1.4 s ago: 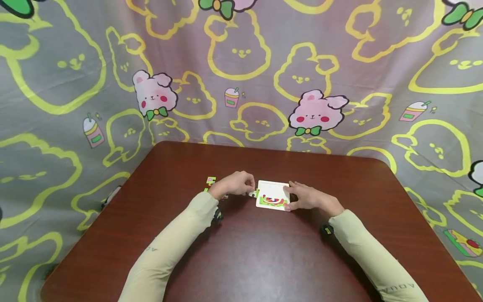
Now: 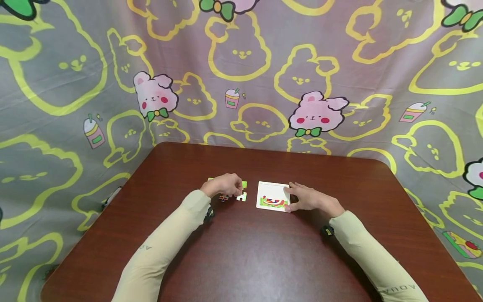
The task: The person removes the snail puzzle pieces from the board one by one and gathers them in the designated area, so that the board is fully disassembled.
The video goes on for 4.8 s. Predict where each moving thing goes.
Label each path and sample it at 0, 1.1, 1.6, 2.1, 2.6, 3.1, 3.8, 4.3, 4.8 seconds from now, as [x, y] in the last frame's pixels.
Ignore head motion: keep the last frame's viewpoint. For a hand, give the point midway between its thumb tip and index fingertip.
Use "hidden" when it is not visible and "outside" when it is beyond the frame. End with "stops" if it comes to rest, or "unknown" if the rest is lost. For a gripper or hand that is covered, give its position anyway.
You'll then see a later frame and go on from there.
left hand: [239, 195] [240, 195] [251, 190] [262, 192] [271, 196] [268, 200] stops

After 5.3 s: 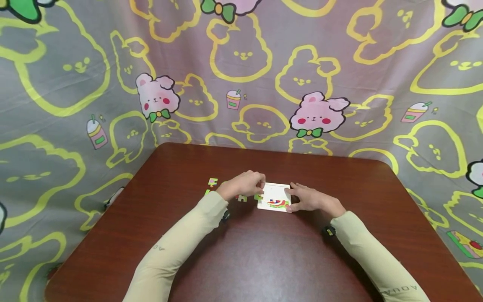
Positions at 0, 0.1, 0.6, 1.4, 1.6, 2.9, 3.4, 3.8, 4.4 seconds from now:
green corner puzzle piece with red marking: [259, 196] [256, 194] [243, 193] [223, 198] [219, 199] [204, 208] stops
left hand: [262, 192] [260, 190] [249, 190] [227, 194] [223, 195] [207, 203] [207, 204] [214, 196] [237, 193]

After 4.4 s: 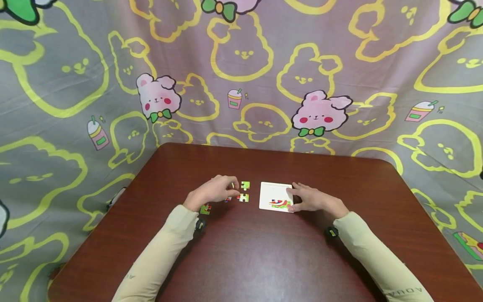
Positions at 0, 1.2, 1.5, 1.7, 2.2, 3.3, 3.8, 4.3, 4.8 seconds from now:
left hand: [238, 193] [275, 196] [279, 199] [281, 201] [279, 203] [279, 201] [273, 207] [274, 202] [274, 201]

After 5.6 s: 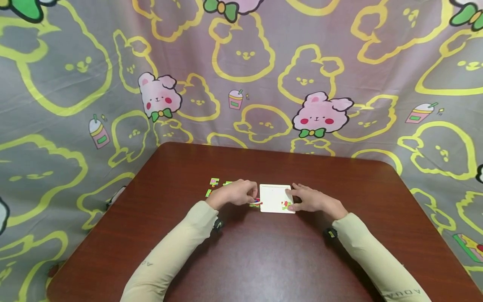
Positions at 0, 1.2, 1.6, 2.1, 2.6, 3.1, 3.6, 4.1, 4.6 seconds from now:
red and purple striped edge puzzle piece: [255, 202] [225, 208] stops
left hand: [253, 200] [222, 204] [221, 208] [222, 209] [231, 203] [253, 203] [270, 198] [282, 196] [287, 198]

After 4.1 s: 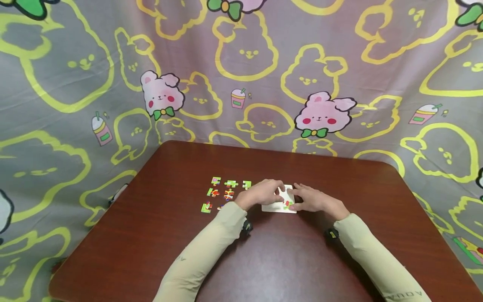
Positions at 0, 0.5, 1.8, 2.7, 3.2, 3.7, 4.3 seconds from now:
green corner puzzle piece with orange patch: [288, 205] [288, 205] [289, 203] [288, 196] [269, 195] [253, 197] [245, 207]
left hand: [284, 196] [288, 198] [285, 202] [288, 192] [271, 191] [255, 193] [245, 204]

